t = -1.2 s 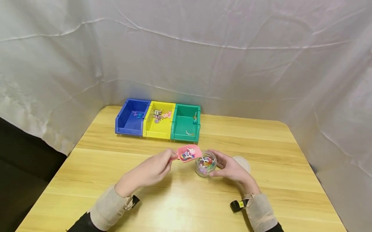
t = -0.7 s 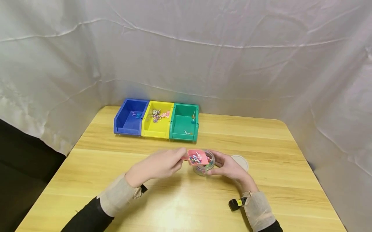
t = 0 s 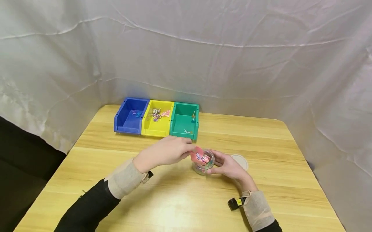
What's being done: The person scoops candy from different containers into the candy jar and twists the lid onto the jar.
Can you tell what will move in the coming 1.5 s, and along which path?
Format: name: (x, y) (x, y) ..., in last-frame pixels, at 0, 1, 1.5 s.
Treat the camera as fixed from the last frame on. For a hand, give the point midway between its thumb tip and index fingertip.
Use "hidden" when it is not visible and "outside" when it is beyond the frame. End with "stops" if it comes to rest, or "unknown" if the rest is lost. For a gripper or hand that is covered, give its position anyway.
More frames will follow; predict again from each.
pink plastic scoop: (199, 157) (195, 141) (178, 121)
left hand: (195, 154) (189, 139) (170, 125)

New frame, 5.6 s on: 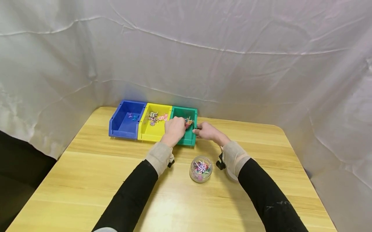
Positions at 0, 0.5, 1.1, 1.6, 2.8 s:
pink plastic scoop: (188, 123) (188, 122) (187, 123) (187, 120) (187, 112)
bunch of colorful white-stick lollipops: (189, 121) (188, 120) (188, 121) (188, 119) (184, 113)
left hand: (185, 127) (188, 129) (185, 126) (183, 126) (180, 122)

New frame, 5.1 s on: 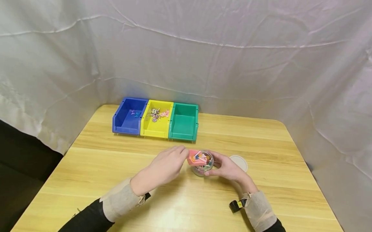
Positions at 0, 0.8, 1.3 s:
pink plastic scoop: (196, 158) (199, 153) (192, 135)
left hand: (185, 159) (193, 150) (182, 139)

